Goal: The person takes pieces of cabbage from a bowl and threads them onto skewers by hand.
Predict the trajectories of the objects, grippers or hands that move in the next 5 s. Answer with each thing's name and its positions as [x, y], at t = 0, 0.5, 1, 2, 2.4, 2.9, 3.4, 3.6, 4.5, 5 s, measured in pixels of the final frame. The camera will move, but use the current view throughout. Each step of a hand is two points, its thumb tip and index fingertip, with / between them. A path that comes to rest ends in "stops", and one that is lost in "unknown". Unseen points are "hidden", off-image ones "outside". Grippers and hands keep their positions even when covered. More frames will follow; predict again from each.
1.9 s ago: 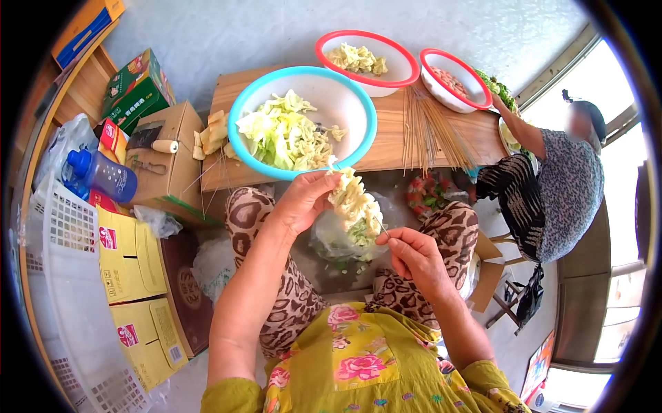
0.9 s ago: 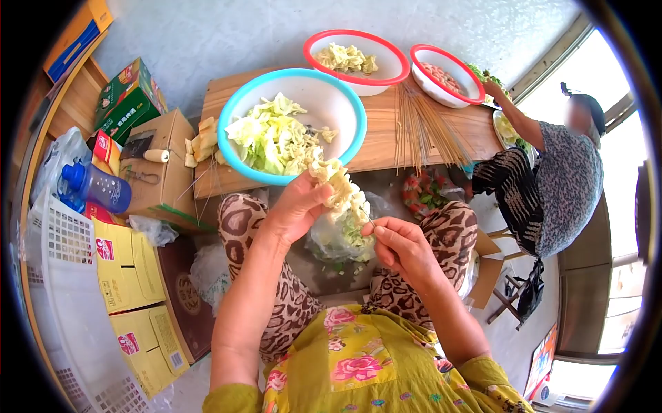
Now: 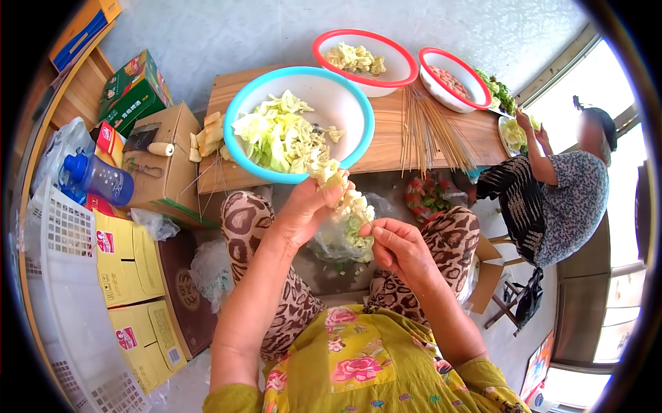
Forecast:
skewer full of cabbage: [344, 194] [340, 194] [338, 197] [344, 134] [377, 67] [390, 52] [368, 59] stops
left hand: [343, 189]/[344, 171] [332, 184]/[340, 176] [316, 172]/[322, 163] [271, 167]/[288, 160] [270, 170]/[288, 164] [279, 165]/[297, 164] [289, 167]/[308, 169] [288, 170]/[303, 171] [312, 167]/[322, 166] [316, 170]/[325, 169]
right hand: [377, 229]/[364, 235] [373, 230]/[360, 236] [371, 231]/[357, 236] [381, 188]/[366, 184] [394, 97]/[385, 96] [390, 68]/[388, 69] [378, 67]/[379, 68] [404, 69]/[404, 70] [430, 167]/[434, 173] [429, 172]/[430, 179]

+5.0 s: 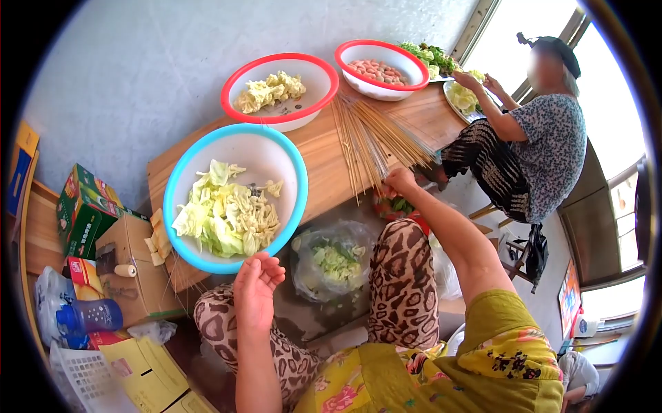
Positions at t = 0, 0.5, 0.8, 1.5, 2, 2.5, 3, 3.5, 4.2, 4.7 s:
thin bamboo skewer: hidden [383, 166] [383, 168] [312, 293] [359, 254] [367, 245] [359, 237] [309, 252] stops
pale cabbage piece: hidden hidden hidden hidden hidden hidden [266, 183] [254, 230] [265, 229] [267, 230]
left hand: [255, 262]/[264, 255] [261, 261]/[271, 253] [266, 260]/[275, 252] [316, 300]/[322, 289] [318, 268]/[324, 264] [279, 191]/[275, 184] [266, 189]/[266, 185] [249, 232]/[248, 224] [260, 230]/[257, 221] [263, 230]/[258, 221]
right hand: [385, 183]/[389, 190] [389, 178]/[392, 182] [389, 174]/[392, 182] [336, 337]/[337, 337] [362, 237]/[355, 244] [367, 234]/[360, 242] [361, 245]/[350, 252] [313, 256]/[303, 258] stops

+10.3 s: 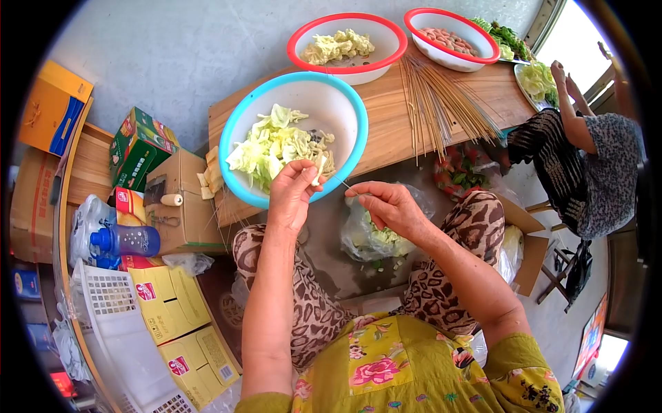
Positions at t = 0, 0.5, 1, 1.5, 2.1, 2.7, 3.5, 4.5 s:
thin bamboo skewer: [353, 191] [352, 191] [350, 192] [349, 192] [348, 192] [352, 183] [352, 188] [389, 159]
pale cabbage piece: [319, 171] [320, 173] [318, 174] [316, 174] [320, 179] [342, 166] [334, 180] [379, 161]
left hand: [312, 168]/[310, 164] [314, 171]/[312, 165] [311, 172]/[311, 166] [310, 172]/[310, 166] [314, 176]/[312, 172] [340, 176]/[335, 165] [330, 173]/[334, 172] [321, 164]/[316, 157]

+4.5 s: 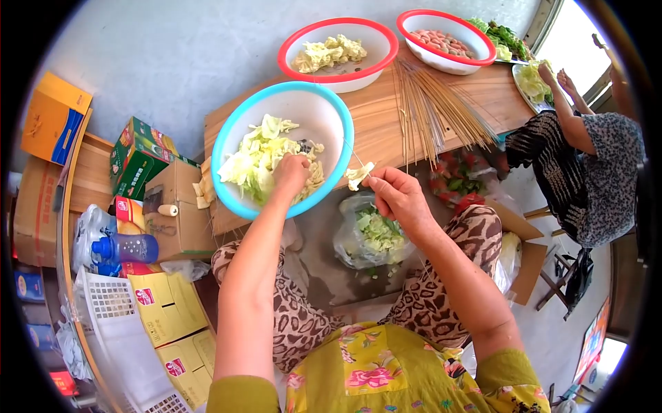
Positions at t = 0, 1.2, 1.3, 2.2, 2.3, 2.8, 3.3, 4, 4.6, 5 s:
thin bamboo skewer: [368, 173] [343, 199] [342, 200] [339, 204] [339, 205] [339, 205] [339, 206] [338, 205] [367, 177] [374, 170]
pale cabbage piece: [358, 176] [334, 200] [333, 200] [331, 204] [331, 205] [331, 206] [331, 208] [331, 208] [358, 177] [365, 170]
pale cabbage piece: hidden [299, 179] [300, 180] [300, 185] [300, 185] [298, 187] [297, 192] [325, 198] [351, 171] [359, 165]
left hand: [310, 174]/[305, 167] [294, 171]/[298, 165] [296, 172]/[300, 168] [298, 177]/[302, 168] [298, 176]/[301, 168] [298, 178]/[301, 169] [299, 183]/[301, 174] [323, 196]/[325, 192] [317, 153]/[320, 152] [330, 178]/[325, 173]
right hand: [372, 180]/[366, 187] [348, 206]/[346, 208] [347, 205]/[345, 208] [345, 209]/[344, 213] [345, 209]/[344, 213] [345, 209]/[345, 215] [346, 212]/[346, 217] [343, 209]/[343, 213] [372, 182]/[369, 188] [380, 176]/[375, 183]

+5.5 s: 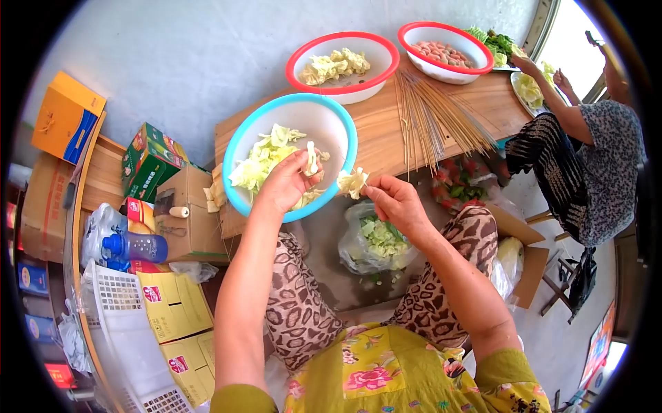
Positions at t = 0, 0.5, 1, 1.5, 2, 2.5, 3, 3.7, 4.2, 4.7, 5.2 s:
thin bamboo skewer: [362, 186] [350, 199] [349, 200] [349, 200] [350, 200] [351, 199] [355, 195] [371, 176] [372, 176] [370, 178] [355, 195]
pale cabbage piece: [355, 185] [342, 199] [341, 200] [342, 200] [343, 200] [343, 199] [348, 196] [363, 174] [365, 174] [362, 176] [350, 191]
pale cabbage piece: [349, 182] [335, 196] [336, 197] [335, 197] [337, 198] [337, 196] [344, 193] [359, 169] [360, 169] [357, 171] [343, 188]
pale cabbage piece: [311, 160] [316, 174] [318, 177] [319, 178] [321, 180] [329, 180] [343, 186] [347, 165] [348, 166] [346, 168] [332, 189]
left hand: [306, 154]/[313, 150] [313, 173]/[312, 168] [315, 176]/[312, 171] [316, 177]/[313, 171] [320, 180]/[317, 175] [328, 184]/[326, 179] [337, 187]/[337, 183] [307, 178]/[308, 173] [313, 178]/[314, 174] [310, 163]/[313, 160] [308, 172]/[310, 164]
right hand: [368, 191]/[366, 195] [356, 204]/[356, 210] [354, 204]/[356, 209] [355, 205]/[357, 211] [355, 205]/[357, 210] [355, 202]/[357, 208] [358, 198]/[356, 205] [375, 179]/[371, 186] [376, 180]/[373, 187] [375, 182]/[372, 189] [360, 200]/[362, 203]

